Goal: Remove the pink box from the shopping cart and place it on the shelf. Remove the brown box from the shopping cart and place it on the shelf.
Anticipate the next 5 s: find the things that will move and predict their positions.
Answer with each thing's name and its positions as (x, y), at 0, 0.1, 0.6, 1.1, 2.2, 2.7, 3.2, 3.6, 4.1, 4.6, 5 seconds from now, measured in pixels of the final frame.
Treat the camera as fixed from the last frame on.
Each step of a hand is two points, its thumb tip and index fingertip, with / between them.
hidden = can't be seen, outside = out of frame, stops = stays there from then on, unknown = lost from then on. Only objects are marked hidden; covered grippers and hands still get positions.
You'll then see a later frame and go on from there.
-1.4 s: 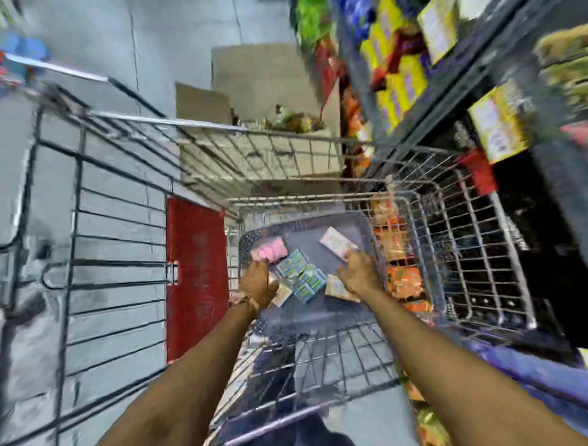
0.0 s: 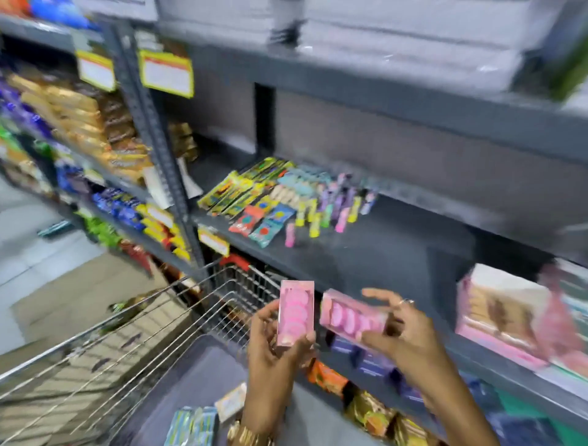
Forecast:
small pink box: (296, 314) (343, 309) (495, 307) (500, 298) hidden hidden hidden hidden (485, 301) (485, 301) hidden
small pink box: (353, 318) (418, 318) hidden hidden hidden hidden hidden hidden (524, 310) hidden hidden
small light brown box: outside outside outside outside outside outside outside (170, 367) (299, 295) (487, 299) (514, 300)
small light brown box: (232, 402) (232, 402) (232, 402) (232, 402) (232, 402) (223, 407) (223, 388) (206, 350) (358, 302) (531, 317) (553, 318)
left hand: (313, 344)/(290, 308) (367, 349)/(342, 303) (506, 334)/(502, 296) (502, 329)/(536, 303) (214, 369)/(202, 354) unknown
right hand: (356, 344)/(357, 301) (431, 323)/(441, 291) (535, 299)/(526, 282) (519, 328)/(514, 301) (228, 358)/(217, 346) (225, 418)/(226, 399) (214, 390)/(230, 391) (210, 353)/(206, 349) (380, 316)/(387, 286) (524, 286)/(530, 277) (536, 309)/(525, 290)

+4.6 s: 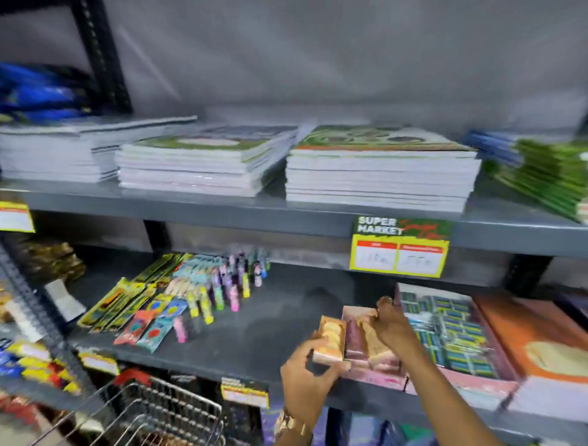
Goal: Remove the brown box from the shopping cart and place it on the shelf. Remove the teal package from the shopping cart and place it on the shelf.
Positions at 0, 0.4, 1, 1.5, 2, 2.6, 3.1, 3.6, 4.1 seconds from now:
small light brown box: (331, 339) (363, 332) (359, 323) hidden hidden hidden hidden hidden hidden
small light brown box: (375, 342) (379, 340) (386, 335) stops
teal striped package: outside outside outside outside outside outside outside (335, 351) (445, 342)
teal striped package: outside outside outside outside outside outside (158, 438) (385, 356) (496, 351)
left hand: (350, 371)/(335, 350) (370, 355)/(361, 329) (324, 368)/(318, 334) outside outside outside outside (330, 363)/(333, 345) (446, 348)/(433, 326)
right hand: (373, 315)/(379, 306) (383, 334)/(376, 319) (344, 371)/(340, 334) outside outside outside (175, 429)/(179, 425) (398, 356)/(398, 344) (517, 345)/(514, 350)

